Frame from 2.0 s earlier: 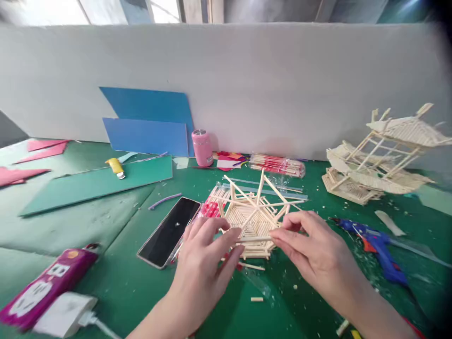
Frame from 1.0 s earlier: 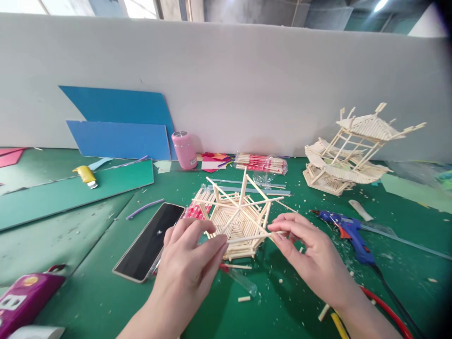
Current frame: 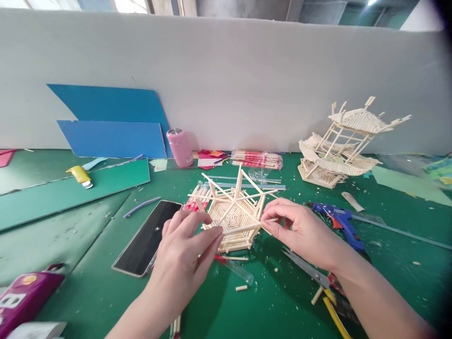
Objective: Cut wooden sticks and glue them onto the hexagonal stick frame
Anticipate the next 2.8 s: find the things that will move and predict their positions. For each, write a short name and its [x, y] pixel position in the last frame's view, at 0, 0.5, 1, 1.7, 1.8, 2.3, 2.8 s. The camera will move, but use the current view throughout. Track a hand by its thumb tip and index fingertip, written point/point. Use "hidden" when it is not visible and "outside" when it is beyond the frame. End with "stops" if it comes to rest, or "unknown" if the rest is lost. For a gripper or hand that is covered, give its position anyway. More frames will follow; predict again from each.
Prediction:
thin wooden stick: [240, 230] [240, 229] [240, 229] [242, 230] [254, 228] [271, 231] outside
left hand: [215, 234]/[225, 234] [215, 234]/[225, 234] [215, 234]/[225, 234] [225, 240]/[233, 234] [243, 238]/[249, 234] [255, 239]/[259, 245] outside
right hand: [265, 223]/[264, 232] [264, 222]/[263, 230] [265, 222]/[264, 231] [264, 223]/[265, 234] [265, 225]/[266, 234] [276, 232]/[274, 238] [352, 267]/[341, 251]

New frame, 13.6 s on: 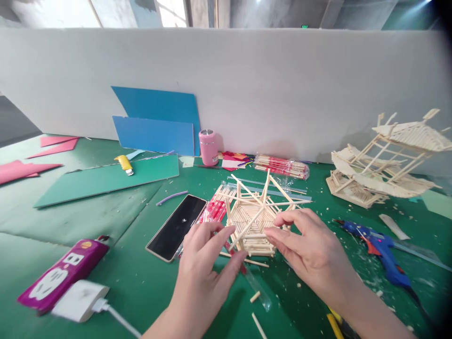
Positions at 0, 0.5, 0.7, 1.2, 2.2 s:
thin wooden stick: [253, 236] [257, 236] [259, 236] [269, 233] [261, 235]
left hand: [237, 248]/[239, 232] [247, 239]/[255, 238] [247, 235]/[255, 240] [246, 235]/[255, 238] [247, 237]/[253, 235]
right hand: [278, 237]/[264, 234] [273, 236]/[262, 235] [275, 237]/[265, 230] [300, 243]/[293, 228] [287, 237]/[278, 233]

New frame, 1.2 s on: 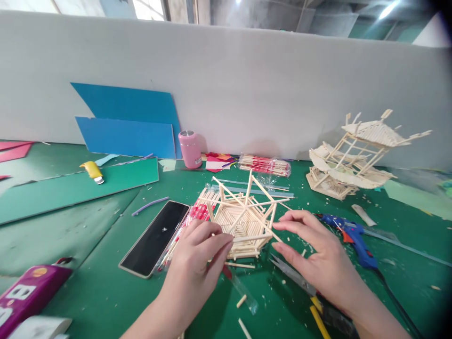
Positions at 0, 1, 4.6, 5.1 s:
thin wooden stick: [250, 237] [242, 240] [323, 250] [319, 223]
clear plastic strip: [383, 235] hidden [345, 248] [337, 230]
left hand: [226, 242]/[236, 244] [227, 244]/[234, 241] [337, 257]/[338, 270] [339, 222]/[340, 223]
right hand: [280, 244]/[274, 230] [268, 239]/[259, 236] unknown

